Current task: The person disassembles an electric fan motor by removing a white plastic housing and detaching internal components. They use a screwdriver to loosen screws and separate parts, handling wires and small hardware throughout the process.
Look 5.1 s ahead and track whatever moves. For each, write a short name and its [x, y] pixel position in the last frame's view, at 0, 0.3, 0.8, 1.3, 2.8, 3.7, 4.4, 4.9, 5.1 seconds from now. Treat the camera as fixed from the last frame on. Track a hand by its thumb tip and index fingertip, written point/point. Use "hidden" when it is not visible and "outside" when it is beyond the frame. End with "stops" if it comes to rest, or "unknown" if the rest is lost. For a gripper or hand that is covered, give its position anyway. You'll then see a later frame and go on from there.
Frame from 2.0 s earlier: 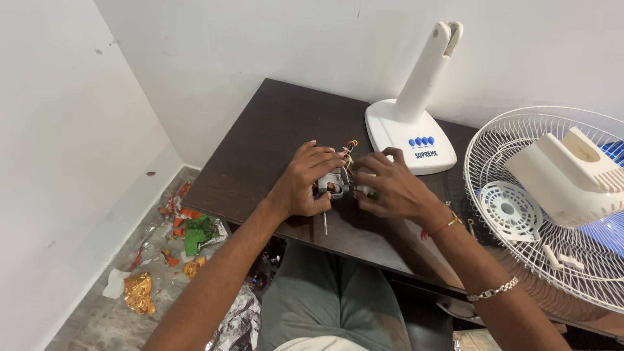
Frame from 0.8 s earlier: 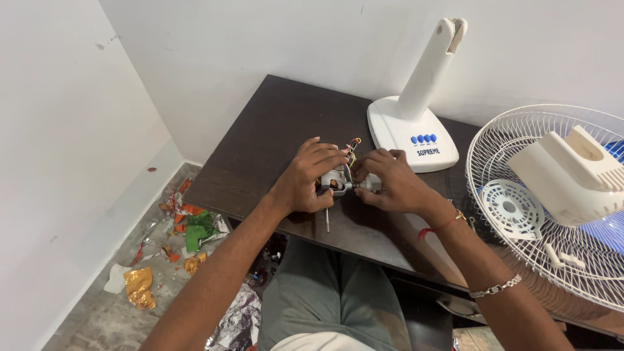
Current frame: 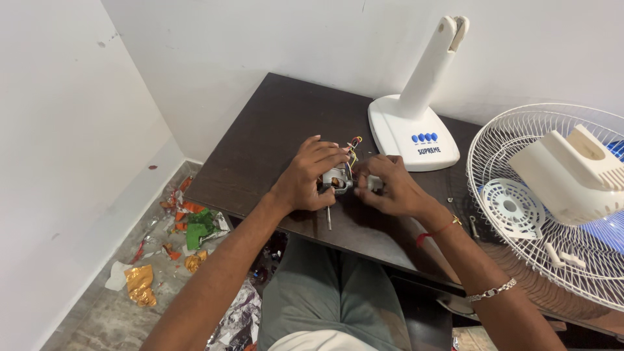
grey metal fan motor: [334, 175] [333, 174] [331, 174] [331, 173] [318, 165] [324, 167] [316, 162] [304, 139] [310, 142]
white plastic gear housing with link arm: [372, 183] [368, 187] [374, 181] [372, 179] [409, 180] [383, 186] [378, 181] [379, 173] [376, 175]
left hand: [330, 190]/[346, 159] [329, 190]/[346, 158] [327, 189]/[345, 158] [330, 189]/[343, 157] [314, 178]/[321, 141] [311, 194]/[311, 167] [361, 196]/[348, 172] [330, 192]/[329, 163] [340, 189]/[335, 157]
right hand: [364, 198]/[365, 184] [367, 180]/[361, 179] [381, 191]/[374, 174] [366, 205]/[369, 166] [430, 195]/[412, 168] [400, 203]/[381, 175] [396, 177]/[402, 146] [397, 171]/[394, 150] [396, 171]/[388, 152]

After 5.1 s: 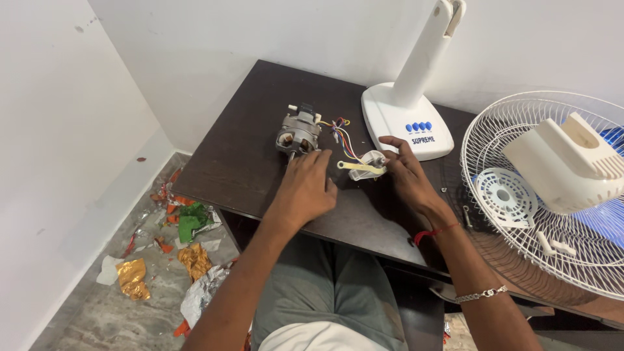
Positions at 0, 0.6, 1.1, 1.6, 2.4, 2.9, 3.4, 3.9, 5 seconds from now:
small blue screwdriver tool: [414, 191] [414, 191] [408, 186] [407, 179] [393, 184] [391, 185] [390, 184] [388, 189] [406, 162]
left hand: [332, 181]/[327, 148] [360, 176]/[347, 166] [360, 174]/[349, 168] [361, 173]/[349, 171] [355, 179]/[344, 160] [353, 178]/[348, 162] stops
right hand: [388, 162]/[380, 143] [398, 164]/[394, 152] [411, 191]/[413, 181] [410, 182]/[408, 177] [395, 189]/[407, 185] [394, 190]/[405, 183] [393, 188]/[401, 183] [387, 189]/[391, 185] [422, 168]/[422, 169]

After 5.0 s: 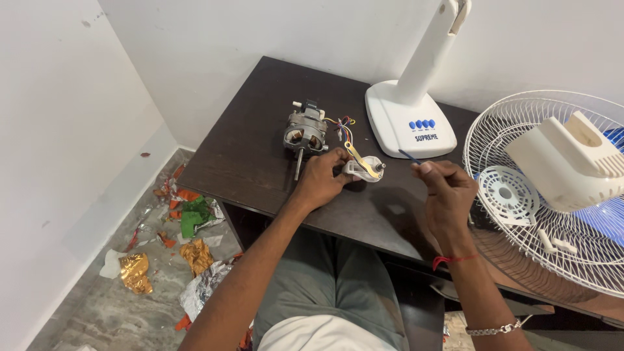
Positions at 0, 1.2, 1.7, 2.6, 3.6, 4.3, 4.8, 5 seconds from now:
small blue screwdriver tool: [411, 159] [389, 177] [388, 173] [388, 184] [389, 180] [388, 187] [386, 185] [385, 193]
right hand: [426, 166]/[426, 167] [392, 176]/[393, 171] [394, 174]/[398, 175] [391, 185]/[393, 179] [419, 189]/[398, 176] [414, 196]/[395, 181] [394, 190]/[392, 191] [395, 187]/[387, 203]

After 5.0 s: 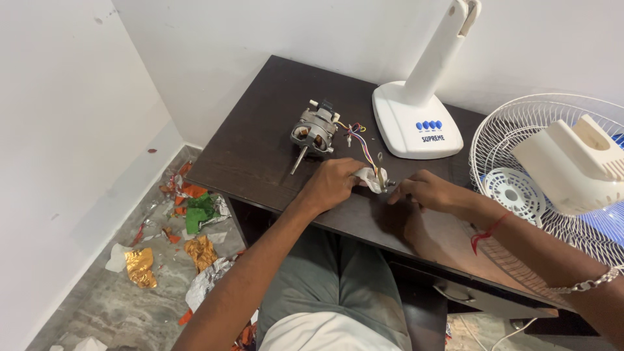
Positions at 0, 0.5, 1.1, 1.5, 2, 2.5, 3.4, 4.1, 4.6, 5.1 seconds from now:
right hand: [400, 186]/[392, 203] [396, 199]/[395, 206] stops

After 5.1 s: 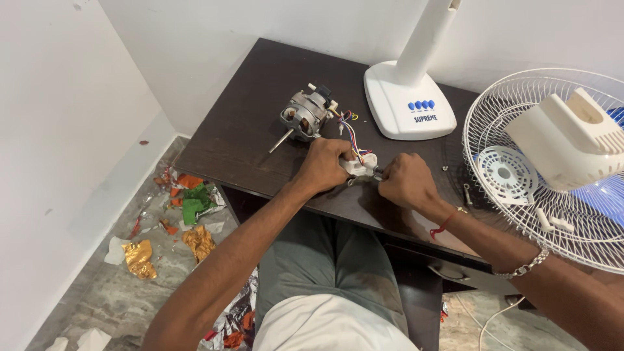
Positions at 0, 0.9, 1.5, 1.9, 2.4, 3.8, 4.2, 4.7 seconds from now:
left hand: [354, 165]/[350, 160] [366, 193]/[355, 159] [364, 193]/[354, 164] [364, 185]/[350, 162] [373, 214]/[354, 162] [374, 166]/[359, 165] stops
right hand: [386, 181]/[385, 179] [387, 184]/[389, 181] [390, 193]/[395, 187] [388, 182]/[386, 179] [387, 175]/[389, 185] [390, 177]/[388, 190] [390, 177]/[389, 172] [396, 187]/[394, 173]

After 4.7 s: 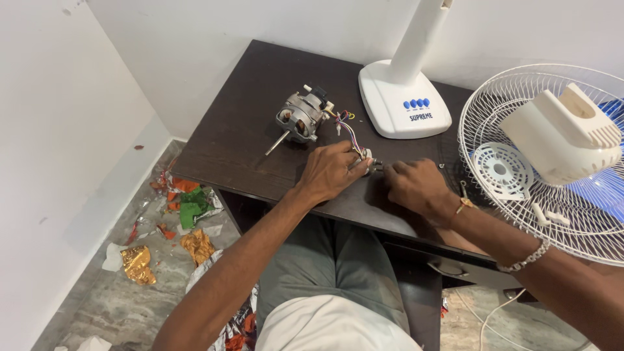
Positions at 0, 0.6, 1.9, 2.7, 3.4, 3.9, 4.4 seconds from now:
right hand: [393, 186]/[390, 172] [394, 181]/[390, 185] [390, 174]/[390, 192] [388, 174]/[391, 181] [384, 175]/[381, 190] [384, 178]/[386, 194] [387, 179]/[392, 197]

